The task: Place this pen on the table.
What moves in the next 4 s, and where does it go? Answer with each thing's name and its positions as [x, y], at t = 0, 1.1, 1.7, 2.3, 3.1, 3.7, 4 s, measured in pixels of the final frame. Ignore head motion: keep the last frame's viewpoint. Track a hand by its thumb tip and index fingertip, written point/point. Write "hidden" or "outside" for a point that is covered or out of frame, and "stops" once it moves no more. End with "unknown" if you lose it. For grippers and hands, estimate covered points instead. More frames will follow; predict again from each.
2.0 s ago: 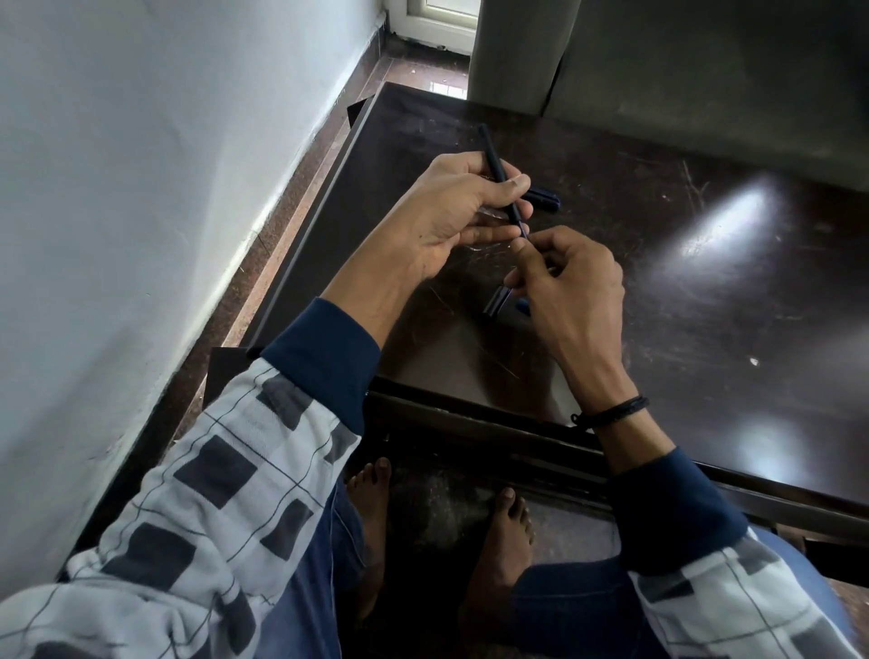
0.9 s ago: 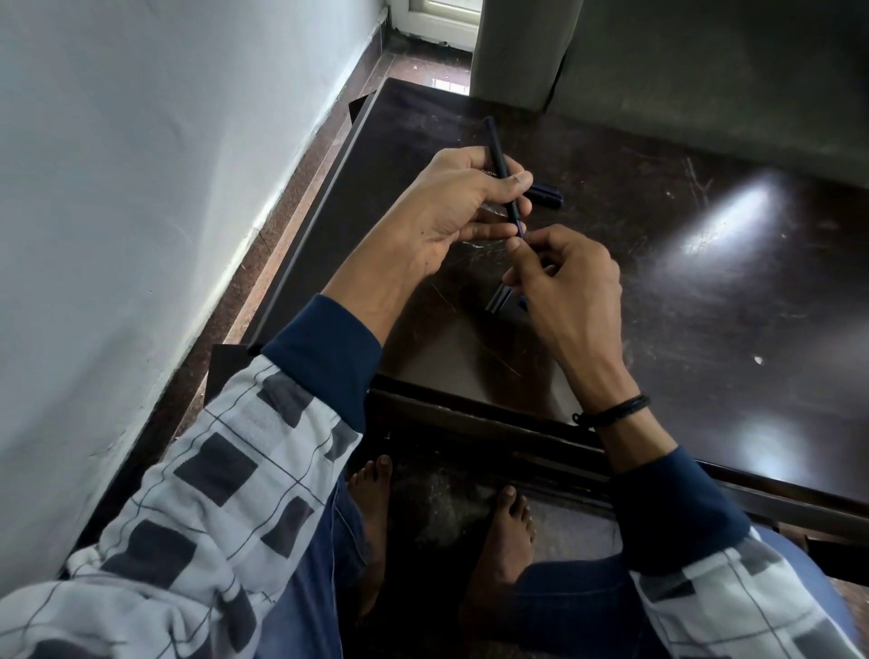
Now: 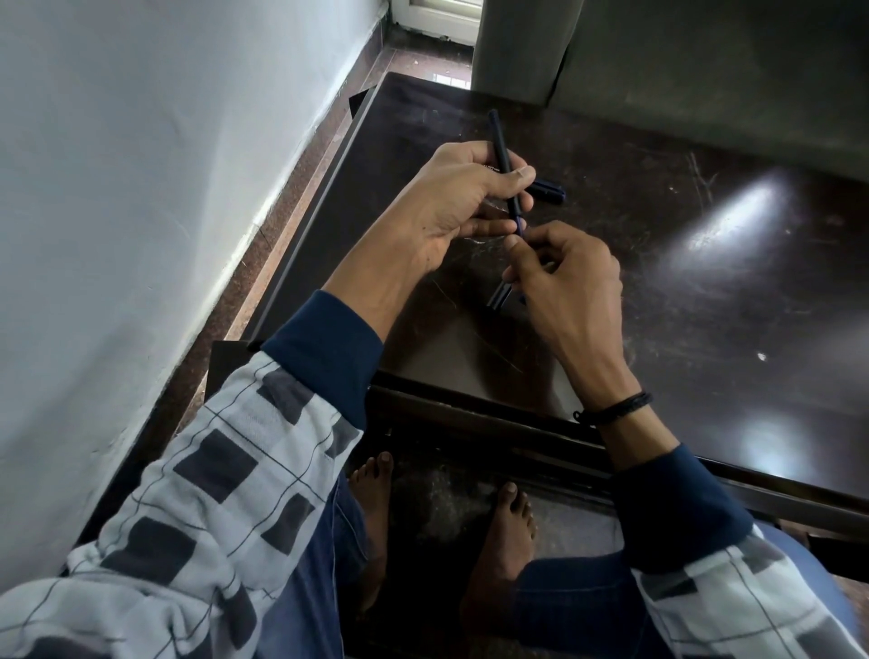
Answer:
black pen: [506, 173] [505, 169] [509, 167] [510, 166] [482, 161] stops
left hand: [526, 179]/[526, 178] [527, 173]/[523, 179] [532, 179]/[527, 180] [530, 179]/[526, 176] [497, 158]/[496, 157] stops
right hand: [515, 231]/[508, 239] [506, 232]/[499, 245] [521, 227]/[508, 250] [527, 221]/[511, 245] [515, 281]/[522, 281] [514, 297]/[513, 291] [566, 273]/[552, 270]

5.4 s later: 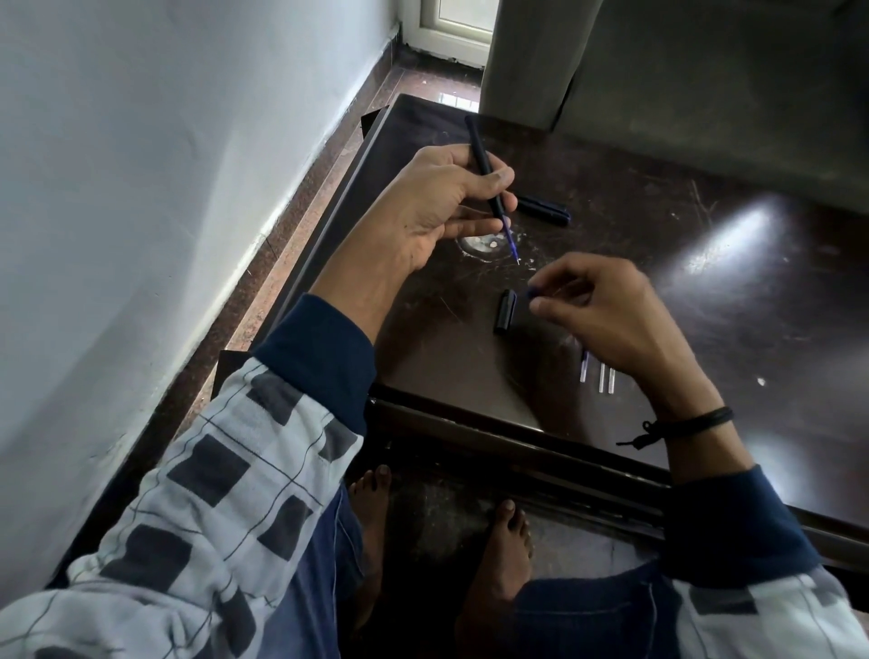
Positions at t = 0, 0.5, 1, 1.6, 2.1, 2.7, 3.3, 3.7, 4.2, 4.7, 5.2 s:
black pen: [492, 183] [497, 185] [499, 186] [522, 200] [521, 201] [521, 201] [517, 201] [517, 202] [522, 205] stops
black pen grip section with blue tip: [534, 292] [535, 278] [534, 273] [547, 255] [548, 249] [551, 250] [548, 248] [550, 250] [559, 249] [560, 254] [561, 256]
left hand: [507, 180]/[506, 180] [510, 183]/[512, 183] [514, 185]/[517, 183] [542, 208]/[539, 203] [540, 206]/[537, 202] [539, 206]/[538, 202] [534, 203]/[532, 199] [533, 204]/[529, 200] [540, 210]/[536, 204] stops
right hand: [534, 305]/[531, 292] [522, 291]/[528, 276] [523, 281]/[531, 266] [536, 258]/[543, 246] [533, 256]/[545, 244] [540, 255]/[543, 254] [532, 250]/[536, 258] [531, 251]/[541, 254] [543, 251]/[542, 257] [553, 242]/[537, 262] [542, 241]/[541, 249]

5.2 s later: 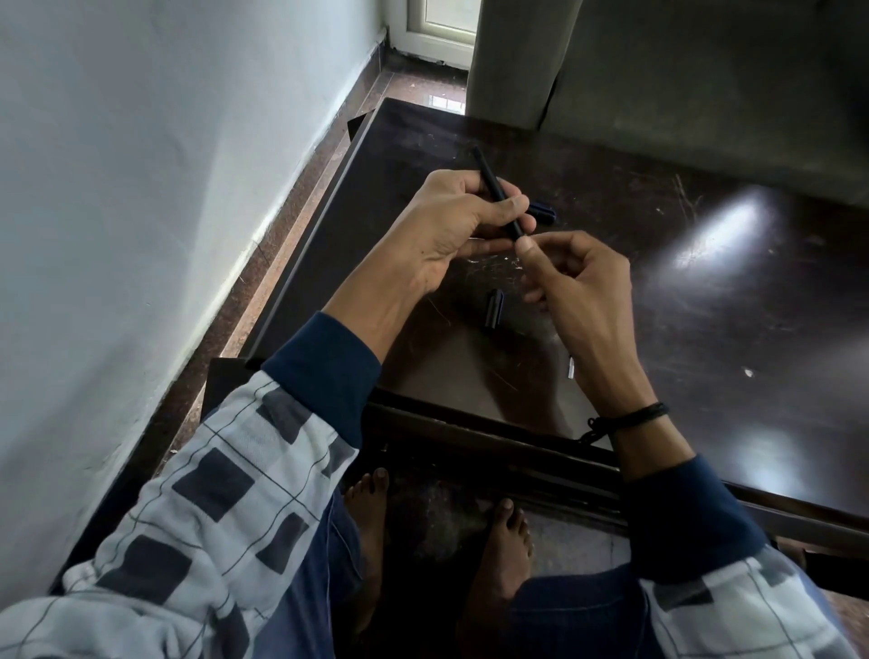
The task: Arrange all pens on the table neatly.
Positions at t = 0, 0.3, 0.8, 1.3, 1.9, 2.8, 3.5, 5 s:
black pen: [505, 205] [505, 206] [503, 203] [504, 201] [505, 199] [563, 228] [613, 245] [505, 224]
black pen grip section with blue tip: [527, 252] [527, 252] [522, 241] [523, 241] [531, 241] [619, 222] [653, 191] [547, 211]
left hand: [519, 209]/[517, 202] [521, 210]/[519, 204] [518, 207]/[516, 200] [520, 206]/[518, 200] [523, 201]/[519, 194] [528, 226]/[529, 228] [543, 224]/[535, 228] [497, 237]/[505, 229]
right hand: [524, 239]/[524, 246] [535, 241]/[522, 259] [524, 244]/[524, 248] [522, 249]/[525, 252] [526, 250]/[534, 247] [613, 210]/[609, 229] [629, 200]/[612, 222] [543, 273]/[548, 244]

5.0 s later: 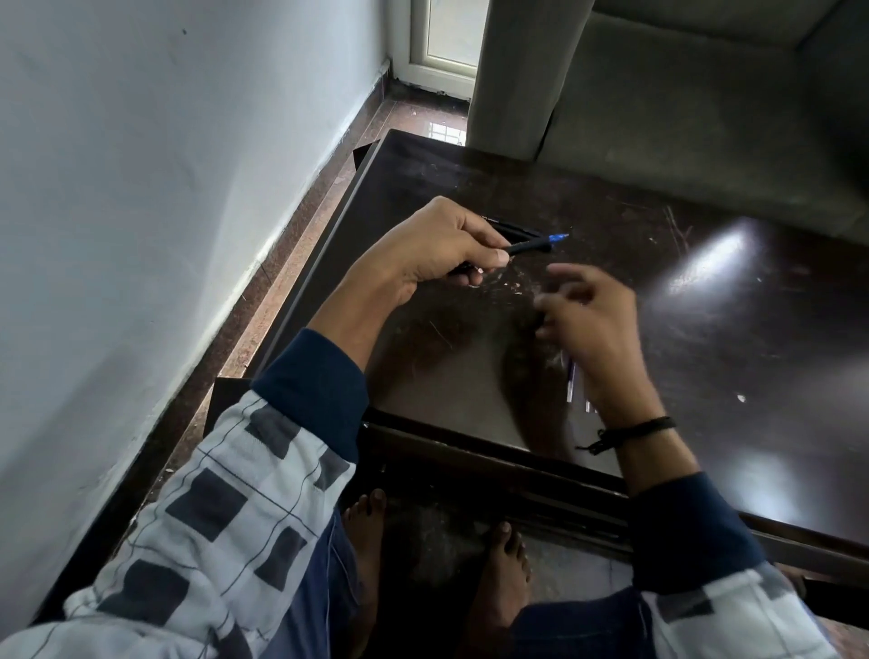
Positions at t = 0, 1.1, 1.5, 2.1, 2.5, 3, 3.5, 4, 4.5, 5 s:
black pen: [505, 251] [546, 275] [562, 267] [651, 299] [643, 359] [634, 343] [583, 271] [485, 243] [486, 234] [482, 234]
black pen cap: hidden [591, 264] [600, 252] [647, 251] [628, 319] [619, 305] [615, 249] [582, 249] [553, 249] [528, 249]
left hand: [498, 264]/[506, 256] [533, 282]/[541, 277] [544, 278]/[551, 269] [521, 254]/[522, 263] [503, 234]/[507, 235] [486, 227]/[493, 223] [436, 197]/[447, 191] [436, 187]/[447, 182] stops
right hand: [541, 298]/[546, 270] [587, 261]/[604, 245] [577, 263]/[619, 237] [633, 269]/[644, 260] [623, 335]/[636, 315] [618, 319]/[627, 297] [584, 274]/[637, 211] [518, 244]/[539, 248] [526, 256]/[529, 243] [594, 292]/[596, 288]

